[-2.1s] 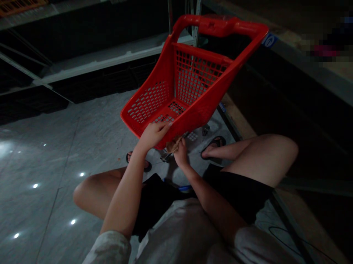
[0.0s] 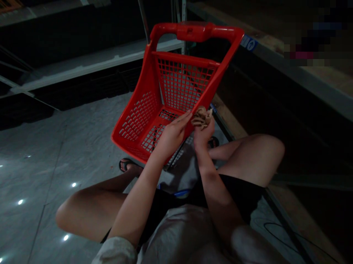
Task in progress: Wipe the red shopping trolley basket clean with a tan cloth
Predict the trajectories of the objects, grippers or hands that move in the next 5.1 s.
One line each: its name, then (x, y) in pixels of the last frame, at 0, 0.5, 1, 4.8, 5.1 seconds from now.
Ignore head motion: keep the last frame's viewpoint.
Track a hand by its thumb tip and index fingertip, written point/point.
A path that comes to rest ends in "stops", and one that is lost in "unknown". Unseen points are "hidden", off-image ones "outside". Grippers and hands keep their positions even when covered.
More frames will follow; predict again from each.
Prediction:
left hand: (182, 128)/(196, 114) (183, 130)/(197, 115) (183, 130)/(198, 116) (179, 122)/(188, 116) (148, 138)/(153, 133)

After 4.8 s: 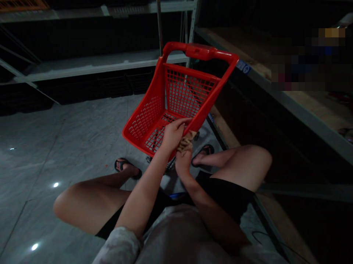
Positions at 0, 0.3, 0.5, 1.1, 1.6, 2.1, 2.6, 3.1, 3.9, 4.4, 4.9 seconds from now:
red shopping trolley: (176, 104) (177, 103) (177, 102) (176, 104) (175, 101) (164, 95) (150, 94) (144, 96) (144, 94) (143, 97) (142, 97)
tan cloth: hidden hidden (181, 127) (190, 136) (195, 123) (174, 159) (173, 141) (172, 155) (172, 127) (173, 134) (172, 119)
left hand: (182, 126)/(191, 121) (153, 138)/(157, 133) (145, 138)/(142, 143) (155, 144)/(151, 151) (171, 145)/(165, 149) (157, 135)/(156, 141) (160, 132)/(157, 138) (159, 141)/(155, 146) (158, 137)/(152, 145) stops

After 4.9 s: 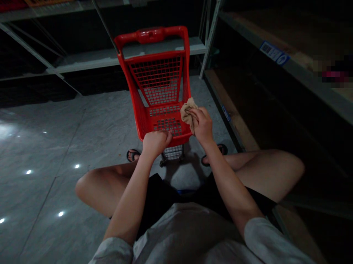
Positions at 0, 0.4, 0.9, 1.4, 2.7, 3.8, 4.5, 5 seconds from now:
tan cloth: (189, 113) (189, 129) (196, 130) (202, 123) (192, 141) (199, 128) (192, 137) (188, 141)
right hand: (194, 114)/(188, 112) (192, 132)/(191, 128) (192, 133)/(195, 130) (198, 127)/(200, 122) (194, 131)/(195, 132) (200, 120)/(199, 119) (193, 136)/(196, 132) (185, 141)/(187, 138)

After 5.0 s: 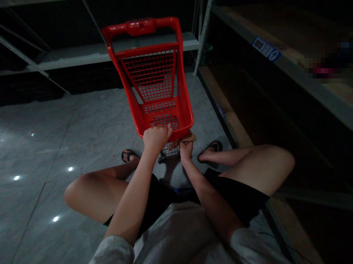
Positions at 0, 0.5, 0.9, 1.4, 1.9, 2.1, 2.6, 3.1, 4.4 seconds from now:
tan cloth: (184, 140) (197, 135) (188, 137) (194, 123) (192, 135) (193, 129) (185, 140) (178, 146) hidden
left hand: (169, 125)/(163, 133) (172, 123)/(167, 131) (176, 120)/(169, 128) stops
right hand: (180, 140)/(183, 136) (185, 133)/(182, 132) (186, 139)/(186, 137) (196, 121)/(197, 121) (193, 130)/(193, 130) (197, 124)/(198, 124) (189, 133)/(190, 132) (183, 139)/(184, 139) unknown

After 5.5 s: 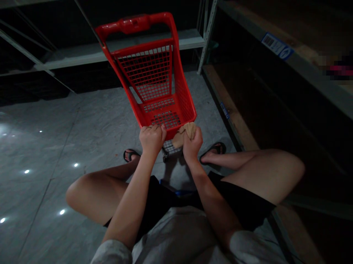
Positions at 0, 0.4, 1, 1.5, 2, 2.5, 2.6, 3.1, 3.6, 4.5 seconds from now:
tan cloth: (184, 135) (176, 150) (176, 143) (170, 148) (177, 138) (174, 149) (184, 136) (173, 151) (180, 139) (177, 140)
right hand: (186, 132)/(188, 130) (176, 146)/(177, 147) (174, 145)/(173, 146) (176, 140)/(174, 140) (178, 136)/(180, 129) (180, 141)/(178, 138) (186, 135)/(186, 130) (175, 148)/(172, 145) (182, 140)/(181, 135) (181, 139)/(178, 135)

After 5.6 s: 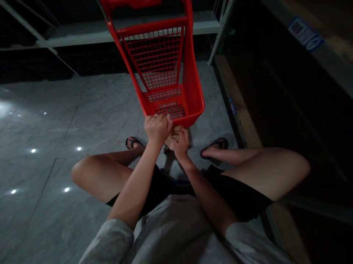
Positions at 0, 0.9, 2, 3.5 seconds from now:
tan cloth: (174, 139) (174, 148) (178, 132) (160, 135)
left hand: (168, 116)/(168, 124) (169, 115)/(168, 123) (169, 116)/(168, 124) (152, 115)/(157, 120)
right hand: (175, 137)/(174, 134) (175, 142)/(174, 138) (179, 132)/(179, 128) (161, 135)/(160, 131)

